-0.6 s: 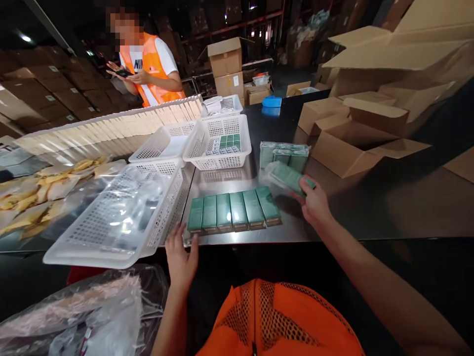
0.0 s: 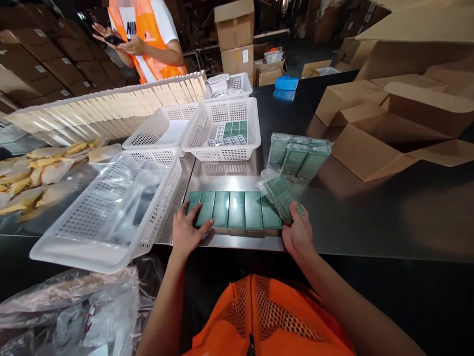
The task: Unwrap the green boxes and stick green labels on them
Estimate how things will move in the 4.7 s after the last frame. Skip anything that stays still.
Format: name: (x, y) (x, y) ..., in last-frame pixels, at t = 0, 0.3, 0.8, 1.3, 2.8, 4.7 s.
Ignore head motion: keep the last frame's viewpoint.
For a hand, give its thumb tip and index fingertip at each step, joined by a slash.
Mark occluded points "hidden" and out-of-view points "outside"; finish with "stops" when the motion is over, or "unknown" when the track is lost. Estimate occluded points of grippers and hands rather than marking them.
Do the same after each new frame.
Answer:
green box: (193, 206) (185, 201) (183, 205) stops
green box: (207, 209) (199, 203) stops
green box: (221, 210) (212, 205) stops
green box: (283, 197) (270, 194) (275, 199) (280, 217) (275, 204) (278, 202)
green box: (294, 160) (294, 160) (294, 160) (294, 160) (294, 160) (263, 226)
clear plastic wrappers: hidden hidden hidden (263, 197) (240, 297) hidden
left hand: (210, 217)/(200, 204) (212, 216)/(206, 200) (256, 224)/(258, 209) (278, 187)/(268, 181) (247, 299)/(253, 287) (238, 205)/(248, 196)
right hand: (292, 198)/(294, 201) (281, 194)/(282, 197) (287, 200)/(288, 202) (283, 248)/(293, 215) (265, 226)/(269, 194) (266, 256)/(277, 227)

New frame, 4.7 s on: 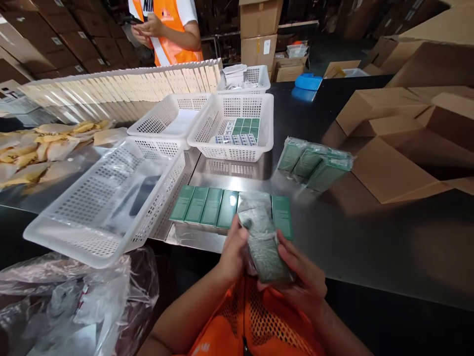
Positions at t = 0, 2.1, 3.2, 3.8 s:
green box: (264, 242) (303, 222) stops
green box: (328, 174) (328, 174) (339, 218) (280, 250)
left hand: (241, 220)/(252, 207) (249, 339)/(235, 344) unknown
right hand: (265, 278)/(282, 252) (294, 208)/(293, 198) (345, 227)/(369, 207) (287, 258)/(294, 241)

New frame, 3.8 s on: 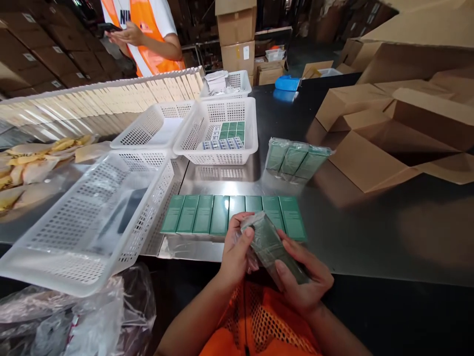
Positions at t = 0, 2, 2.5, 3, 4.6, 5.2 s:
green box: (271, 251) hidden (259, 292) (256, 267) (257, 312) (313, 220)

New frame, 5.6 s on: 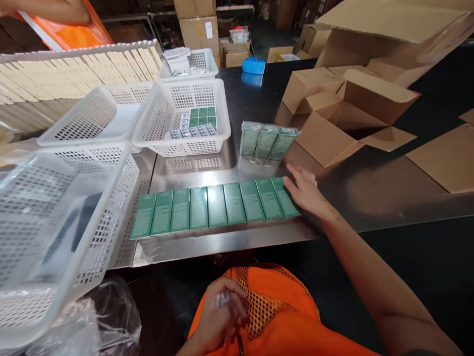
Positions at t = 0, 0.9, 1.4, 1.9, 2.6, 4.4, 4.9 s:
green box: (283, 144) (243, 220) (261, 207) (325, 190) (303, 195) stops
green box: (266, 142) (266, 142) (266, 142) (266, 142) (266, 142) (256, 219) (340, 199)
clear plastic wrappers: (228, 307) (252, 277) (266, 259) (274, 283) hidden (268, 266) (324, 246)
left hand: (240, 305)/(242, 299) (236, 213)/(234, 205) (270, 232)/(260, 216) (286, 275)/(278, 291) (251, 277)/(248, 317) (284, 236)/(277, 228) (300, 241)/(289, 248)
right hand: (287, 174)/(287, 162) (260, 222)/(251, 216) (267, 236)/(287, 255) (325, 181)/(328, 168) (285, 165)/(302, 141) (345, 279)/(330, 209) (366, 164)/(355, 158)

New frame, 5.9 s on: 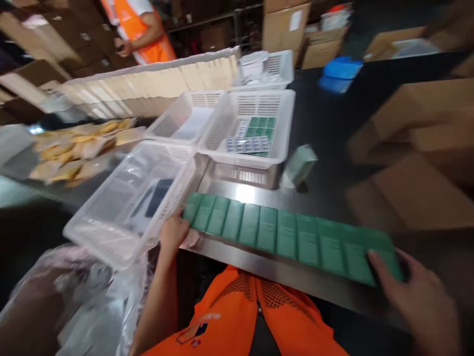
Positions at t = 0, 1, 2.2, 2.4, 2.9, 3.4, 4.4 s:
green box: (287, 233) (295, 239) stops
green box: (307, 239) (319, 246) (319, 246) (319, 246) (319, 246) (319, 246) hidden
green box: (331, 246) (346, 253) stops
green box: (357, 253) hidden (370, 261) stops
green box: (384, 255) hidden (399, 268) stops
green box: (300, 165) (301, 170) (266, 204) (300, 211) (424, 266) (442, 273) (424, 292)
clear plastic wrappers: (189, 238) (208, 275) (285, 268) (295, 271) (226, 274) (231, 269) (243, 232)
left hand: (182, 221)/(184, 211) (221, 237)/(227, 229) (293, 250)/(285, 241) (299, 254)/(292, 253) (228, 246)/(225, 258) (236, 252)/(233, 244) (232, 234)/(244, 229)
right hand: (367, 249)/(376, 245) (310, 172)/(321, 160) (308, 262)/(313, 229) (312, 225)/(305, 193) (422, 265)/(446, 261) (379, 253)/(433, 237) (279, 210)/(292, 196)

